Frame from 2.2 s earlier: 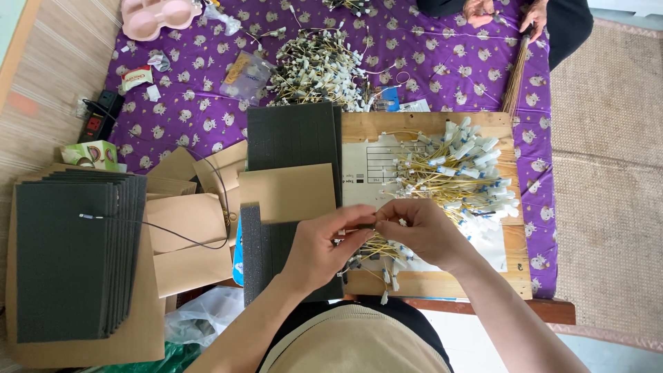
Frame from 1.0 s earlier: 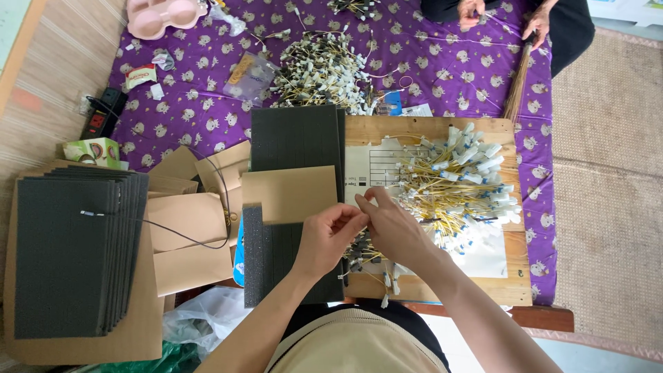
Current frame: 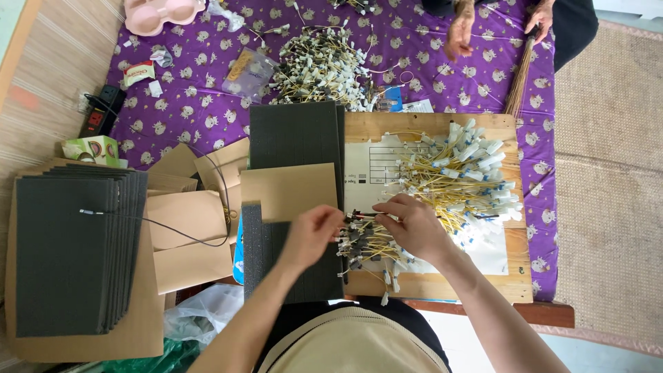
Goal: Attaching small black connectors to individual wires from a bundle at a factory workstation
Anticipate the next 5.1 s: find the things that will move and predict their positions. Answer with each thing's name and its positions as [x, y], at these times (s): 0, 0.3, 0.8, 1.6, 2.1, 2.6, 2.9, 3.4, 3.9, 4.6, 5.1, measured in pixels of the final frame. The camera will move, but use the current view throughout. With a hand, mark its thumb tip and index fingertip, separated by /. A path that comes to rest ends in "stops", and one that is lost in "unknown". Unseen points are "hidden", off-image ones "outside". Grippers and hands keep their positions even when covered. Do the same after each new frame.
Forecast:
yellow wire with white connectors: [377, 214] [378, 215] [382, 217] [378, 215] [384, 212] [381, 229] [379, 230] [384, 225] [381, 232] hidden hidden
yellow wire with white connectors: hidden hidden hidden hidden hidden hidden hidden hidden hidden [441, 163] [421, 210]
small black foam strip: [247, 213] [251, 210] [261, 210] [367, 222] [371, 214] [371, 222] [369, 233] [373, 224] hidden hidden hidden
left hand: [339, 219]/[343, 220] [259, 232]/[266, 206] [273, 223]/[252, 211] [371, 220]/[364, 230] [362, 216]/[382, 232] [353, 200]/[380, 218] [373, 244]/[378, 220] [352, 213]/[361, 196] [378, 242]/[383, 230] [320, 222]/[325, 216] [383, 211]/[383, 198]
right hand: [379, 216]/[374, 209] [380, 215]/[375, 210] [382, 220]/[376, 210] [386, 220]/[374, 214] [388, 211]/[383, 209] [385, 230]/[387, 236] [378, 230]/[380, 234] [384, 227]/[383, 229] [409, 218]/[398, 218] [449, 169]/[444, 167] [430, 211]/[423, 212]

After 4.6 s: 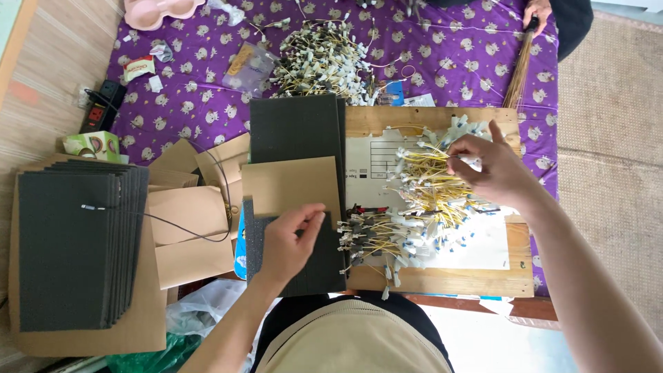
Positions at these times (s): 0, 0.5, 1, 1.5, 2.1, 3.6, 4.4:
yellow wire with white connectors: [442, 157] [423, 204] [388, 197] [376, 203] [375, 208] stops
small black foam strip: [249, 207] [249, 207] [249, 207] [249, 209] [246, 217] [369, 230] [368, 231]
left hand: [321, 217]/[325, 211] [384, 205]/[384, 192] [352, 200]/[356, 193] [250, 225]/[253, 201] [261, 224]/[239, 215] [370, 231]/[366, 229] [372, 229]/[367, 229]
right hand: [451, 163]/[446, 162] [432, 205]/[424, 207] [397, 202]/[388, 208] [387, 206]/[383, 204] [388, 211]/[381, 210] [380, 206]/[378, 209] [380, 198]/[378, 202]

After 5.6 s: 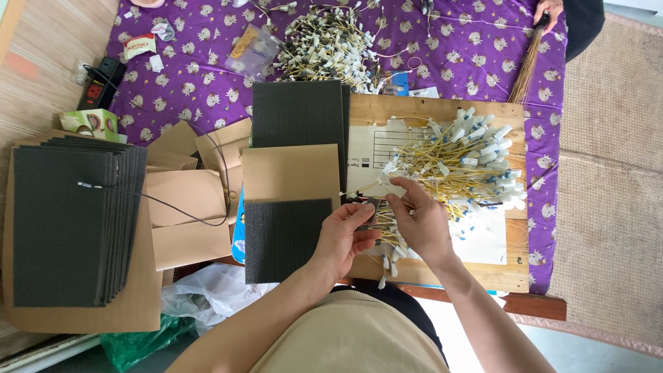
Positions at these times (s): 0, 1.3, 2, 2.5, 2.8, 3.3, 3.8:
yellow wire with white connectors: hidden [392, 184] [403, 186] [406, 184] [409, 183] [408, 190] [401, 202]
small black foam strip: [369, 212] [363, 197] [376, 187] [378, 199] [375, 201] [372, 201] [366, 204]
left hand: [372, 207]/[367, 211] [367, 200]/[384, 207] [362, 182]/[378, 186] [366, 186]/[376, 193] [383, 213]/[369, 190] [363, 196]/[372, 190] [363, 192]/[365, 184]
right hand: [393, 197]/[392, 184] [393, 194]/[398, 173] [398, 190]/[416, 164] [396, 184]/[397, 178] [398, 183]/[402, 177] [395, 194]/[402, 182] [383, 204]/[390, 188]

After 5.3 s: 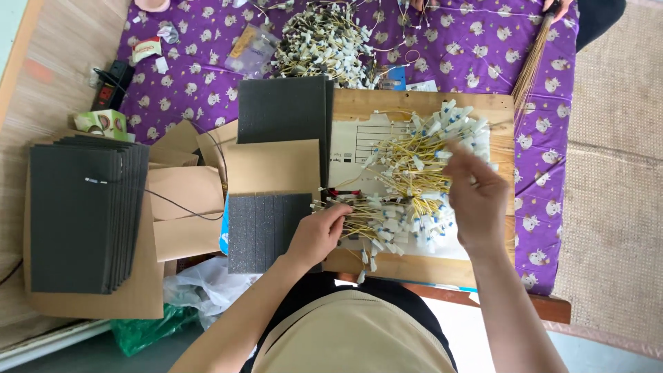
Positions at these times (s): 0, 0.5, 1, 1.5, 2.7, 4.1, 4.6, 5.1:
yellow wire with white connectors: hidden [338, 196] [339, 197] [340, 194] [343, 192] [346, 204] [343, 201] [338, 214]
small black foam strip: [233, 207] [233, 207] [227, 214] [218, 218] [345, 205] [337, 212] [334, 198] hidden
left hand: [341, 220]/[351, 212] [279, 214]/[280, 211] [235, 226]/[233, 201] [237, 224]/[208, 215] [346, 195]/[343, 203] [331, 211]/[343, 194] [305, 178]/[326, 163] [333, 221]/[332, 183]
right hand: [461, 160]/[442, 171] [333, 199]/[330, 191] [337, 201]/[335, 197] [347, 202]/[339, 173] [352, 196]/[347, 192] [350, 206]/[346, 205] [347, 205]/[342, 206] [352, 210]/[342, 225]

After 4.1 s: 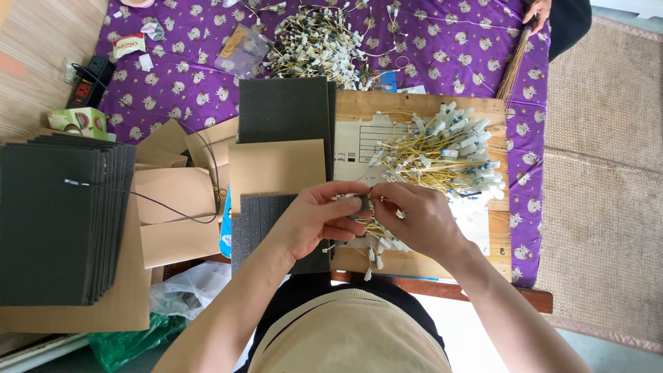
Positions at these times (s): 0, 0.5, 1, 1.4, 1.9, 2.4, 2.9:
small black foam strip: [363, 206] [359, 192] hidden hidden hidden hidden hidden
left hand: [359, 204]/[367, 189] [332, 173]/[347, 159] [360, 214]/[359, 177] [365, 215]/[369, 201] [338, 181]/[337, 184] [245, 226]/[248, 196] [254, 221]/[223, 216]
right hand: [376, 199]/[373, 199] [376, 198]/[371, 199] [378, 203]/[369, 219] [407, 176]/[411, 148] [364, 187]/[357, 171] [364, 189]/[361, 179] [364, 189]/[362, 180]

